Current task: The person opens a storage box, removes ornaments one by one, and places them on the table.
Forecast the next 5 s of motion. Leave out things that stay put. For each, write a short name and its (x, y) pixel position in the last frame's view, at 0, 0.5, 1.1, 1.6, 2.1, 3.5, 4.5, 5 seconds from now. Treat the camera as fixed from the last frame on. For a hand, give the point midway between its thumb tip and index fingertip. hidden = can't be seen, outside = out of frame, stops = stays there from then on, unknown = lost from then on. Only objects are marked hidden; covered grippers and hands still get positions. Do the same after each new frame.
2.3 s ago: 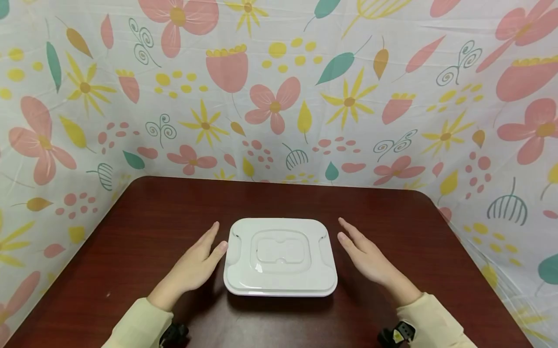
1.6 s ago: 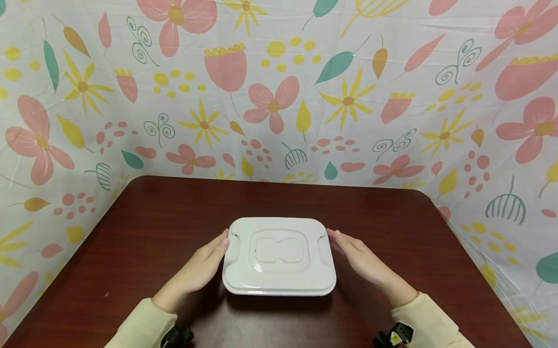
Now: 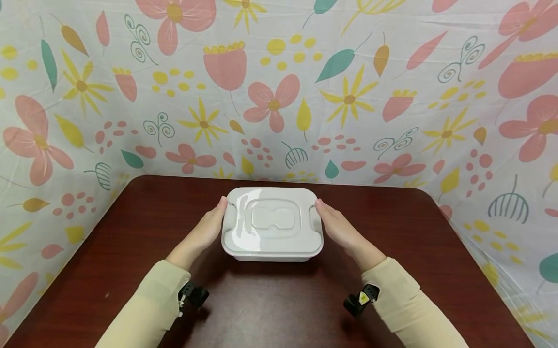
white plastic box lid: (272, 219) (263, 220) (234, 223) (212, 230) (184, 236) (172, 267) stops
left hand: (236, 198) (223, 196) (190, 199) (162, 205) (133, 212) unknown
right hand: (326, 200) (320, 198) (297, 197) (275, 209) (247, 222) (220, 269) (247, 247) (271, 231)

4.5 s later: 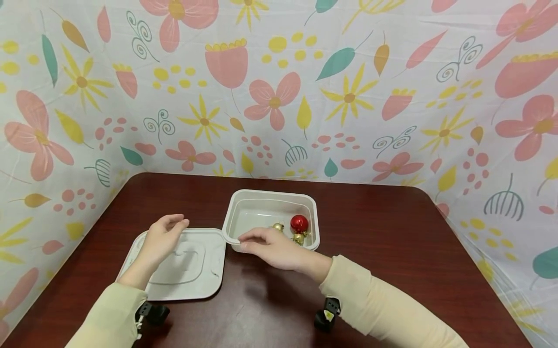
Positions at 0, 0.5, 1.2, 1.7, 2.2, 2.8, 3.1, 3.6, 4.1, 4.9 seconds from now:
red ball ornament: (299, 223) (299, 223) (299, 223) (295, 225) (294, 225) (293, 225) (292, 220) (307, 212) (334, 214) (346, 229)
left hand: (194, 216) (223, 213) (237, 216) (235, 222) stops
right hand: (248, 243) (272, 227) (298, 221) (301, 226) (305, 226) (302, 226) (299, 221) (316, 212) (343, 213) (356, 229)

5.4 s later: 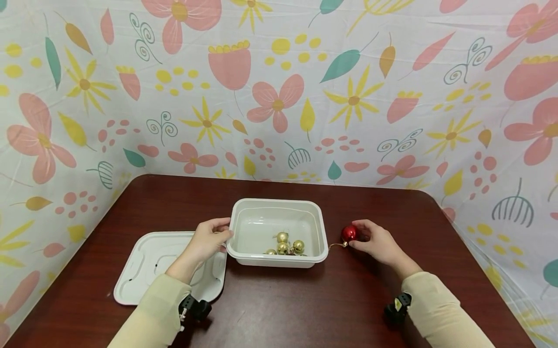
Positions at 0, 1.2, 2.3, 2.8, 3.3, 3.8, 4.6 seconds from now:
right hand: (360, 233) (337, 218) (298, 221) (289, 227) (289, 233) (288, 237) (291, 233)

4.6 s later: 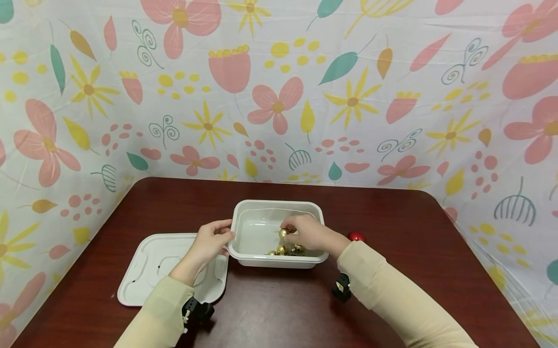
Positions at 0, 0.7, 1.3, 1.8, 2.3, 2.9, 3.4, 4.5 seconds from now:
small matte gold ball ornament: (284, 233) (293, 224) (311, 221) (328, 220) (341, 222) (356, 224) (364, 227) (369, 238)
right hand: (292, 233) (301, 225) (321, 221) (337, 220) (351, 223) (365, 224) (374, 228) (378, 239)

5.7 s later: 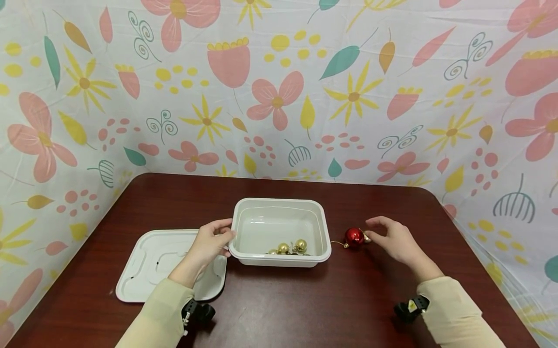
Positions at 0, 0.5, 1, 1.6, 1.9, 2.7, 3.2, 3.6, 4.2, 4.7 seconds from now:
small shiny gold ball ornament: (301, 245) (301, 245) (301, 245) (301, 245) (301, 245) (301, 244) (300, 243) (300, 242) (299, 239) (304, 233)
right hand: (376, 227) (357, 222) (335, 223) (318, 228) (311, 232) (306, 244) (308, 246) (309, 244) (307, 239) (312, 234)

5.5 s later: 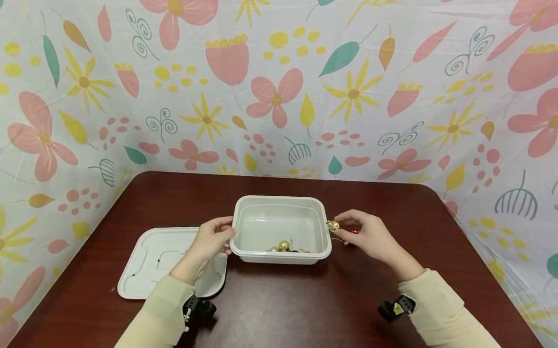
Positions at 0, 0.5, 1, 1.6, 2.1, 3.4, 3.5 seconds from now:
small shiny gold ball ornament: (333, 226) (358, 229) (372, 239) (369, 247) (365, 247) (357, 251) hidden
right hand: (344, 227) (368, 229) (380, 241) (380, 248) (379, 245) (337, 225) (331, 225)

